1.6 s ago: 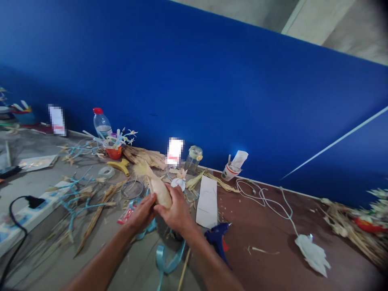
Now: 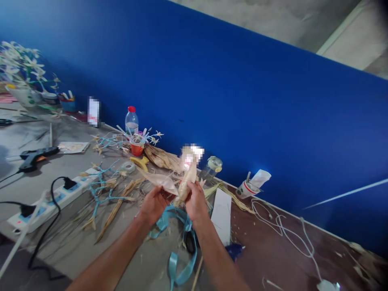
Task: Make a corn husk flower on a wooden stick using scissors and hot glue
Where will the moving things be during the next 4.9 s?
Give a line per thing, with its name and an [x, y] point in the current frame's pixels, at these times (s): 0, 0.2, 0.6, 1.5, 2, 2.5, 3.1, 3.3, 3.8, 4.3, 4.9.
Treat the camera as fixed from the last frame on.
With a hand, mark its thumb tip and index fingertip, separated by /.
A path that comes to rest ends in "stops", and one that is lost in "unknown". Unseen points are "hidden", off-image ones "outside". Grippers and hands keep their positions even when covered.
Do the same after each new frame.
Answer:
bundle of dried corn husks: [188, 178] [195, 179] [206, 177] [164, 152] [168, 156] stops
long pale corn husk leaf: [160, 180] [161, 182] [161, 185] [154, 192] [159, 196] [158, 193] [178, 203] [174, 197] [173, 198] [172, 194] [168, 197]
small corn husk strip: hidden hidden hidden hidden hidden hidden hidden hidden hidden [204, 167] [183, 197]
left hand: [164, 186]/[164, 185] [161, 183]/[164, 182] [165, 188]/[161, 195] [150, 180]/[149, 185] [157, 183]/[152, 190] [154, 180]/[151, 186] [171, 196]/[172, 189] [173, 196]/[173, 190] [180, 199]/[178, 194] [176, 194]/[168, 179] [186, 201]/[184, 202]
right hand: [188, 181]/[187, 178] [191, 181]/[192, 178] [211, 174]/[209, 171] [166, 155]/[173, 148] [170, 208]/[173, 216] [208, 237]/[197, 241] [214, 184]/[209, 183] [202, 176]/[198, 174] [190, 176]/[189, 177] [208, 165]/[205, 166] [187, 200]/[189, 199]

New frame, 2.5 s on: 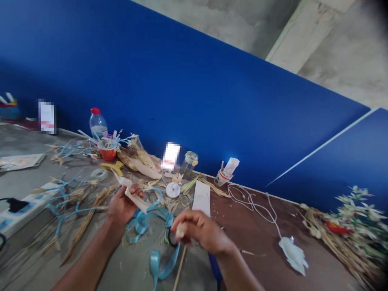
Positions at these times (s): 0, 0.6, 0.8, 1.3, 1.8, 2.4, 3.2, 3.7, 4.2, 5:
long pale corn husk leaf: [135, 196] [159, 201] [155, 195] [153, 192] [153, 192] [153, 197] stops
small corn husk strip: hidden hidden hidden hidden [182, 163] [161, 195] [168, 200] [154, 199] [164, 204] [163, 206]
left hand: [130, 184]/[126, 190] [150, 196]/[150, 190] [151, 196]/[151, 190] [159, 198]/[158, 193] [155, 194]/[147, 180] [164, 198]/[163, 199] [156, 193]/[155, 192] [158, 194]/[156, 198] [166, 203]/[164, 206] [169, 209]/[166, 211]
right hand: [180, 225]/[172, 232] [192, 178]/[188, 177] [182, 172]/[178, 171] [171, 175]/[169, 175] [185, 161]/[182, 162] [166, 197]/[167, 196] [167, 203]/[169, 207] [166, 212]/[167, 215] [166, 213]/[167, 218] [184, 231]/[179, 223]

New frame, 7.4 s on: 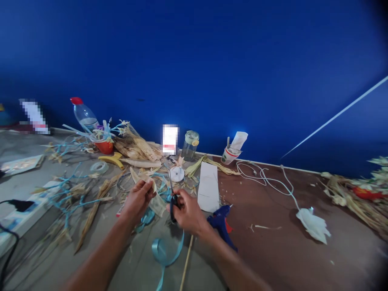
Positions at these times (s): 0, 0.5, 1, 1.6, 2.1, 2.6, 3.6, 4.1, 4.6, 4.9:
small corn husk strip: [152, 184] [147, 181] [148, 182] [155, 183] [164, 192] [171, 199] [160, 186] [160, 189] [152, 187] [154, 187]
black-handled scissors: [173, 202] [166, 207] [167, 205] [171, 201] [179, 190] [188, 185] [169, 199] [173, 196] [168, 204] [168, 204]
left hand: [155, 181]/[153, 188] [156, 182]/[156, 188] [157, 182]/[156, 184] [154, 182]/[157, 183] [166, 189]/[166, 193] [170, 199]/[173, 209] [164, 187]/[163, 194] [164, 189]/[166, 193] [155, 187]/[157, 193] [158, 186]/[160, 192]
right hand: [168, 207]/[169, 196] [164, 214]/[166, 203] [165, 213]/[167, 202] [168, 205]/[168, 198] [172, 198]/[178, 184] [182, 189]/[186, 180] [166, 207]/[167, 196] [169, 201]/[168, 194] [180, 191]/[177, 182] [182, 154]/[178, 148]

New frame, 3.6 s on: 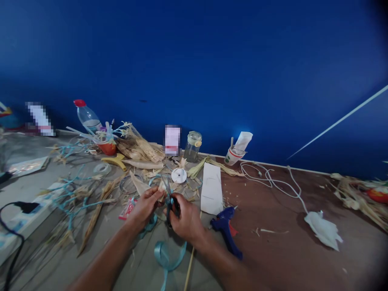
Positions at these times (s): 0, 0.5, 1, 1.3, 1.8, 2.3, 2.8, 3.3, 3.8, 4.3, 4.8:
small corn husk strip: [162, 188] [161, 191] [154, 189] [156, 189] [156, 188] [156, 189] [160, 191] [162, 192] [168, 193] [166, 188] [169, 193]
black-handled scissors: [171, 201] [175, 198] [170, 206] [170, 206] [170, 206] [170, 206] [170, 206] [172, 211] [175, 206] stops
left hand: [166, 189]/[165, 196] [166, 192]/[168, 195] [157, 189]/[159, 195] [160, 188]/[162, 195] [158, 187]/[162, 193] [159, 188]/[162, 194] [163, 192]/[164, 199] [167, 193]/[167, 199] [171, 195]/[172, 194] stops
right hand: [169, 210]/[169, 198] [172, 204]/[171, 196] [183, 194]/[179, 185] [184, 156]/[181, 149] [177, 154]/[176, 145] [193, 148]/[189, 149] [177, 215]/[172, 202] [179, 213]/[175, 202] [174, 215]/[171, 202] [174, 214]/[174, 205] [174, 214]/[174, 206]

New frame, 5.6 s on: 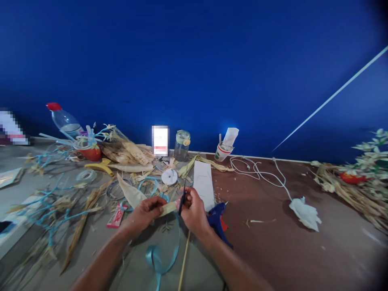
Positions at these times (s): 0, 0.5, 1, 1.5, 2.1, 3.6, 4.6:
small corn husk strip: [169, 208] [168, 195] [162, 197] [160, 193] [162, 194] [157, 191] [156, 196]
black-handled scissors: [183, 196] [182, 198] [173, 205] [167, 210] [169, 209] [171, 208] [172, 209]
left hand: [167, 209]/[167, 207] [162, 204]/[165, 193] [164, 199]/[162, 204] [161, 195]/[158, 200] [163, 197]/[160, 202] [157, 192]/[155, 193] [157, 197]/[156, 198]
right hand: [176, 202]/[180, 190] [176, 203]/[180, 191] [163, 214]/[168, 199] [162, 220]/[164, 210] [164, 216]/[165, 209] [172, 216]/[166, 209] [168, 218]/[168, 212]

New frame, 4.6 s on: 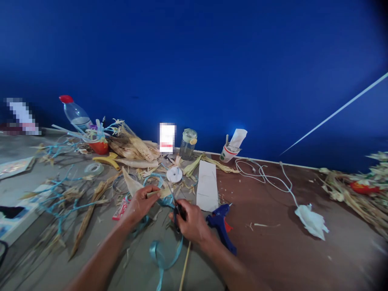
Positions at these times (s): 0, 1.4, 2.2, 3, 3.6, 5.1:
small corn husk strip: [161, 192] [154, 190] [155, 191] [158, 195] [154, 188] [156, 190]
black-handled scissors: [176, 206] [171, 213] stops
left hand: [163, 194]/[161, 195] [153, 183]/[150, 189] [154, 185]/[150, 191] [158, 187]/[154, 193] [152, 184]/[150, 187] [153, 184]/[152, 188]
right hand: [172, 214]/[172, 209] [172, 223]/[168, 220] [169, 224]/[168, 217] [171, 221]/[167, 218] [167, 224]/[167, 217] [166, 221]/[167, 217]

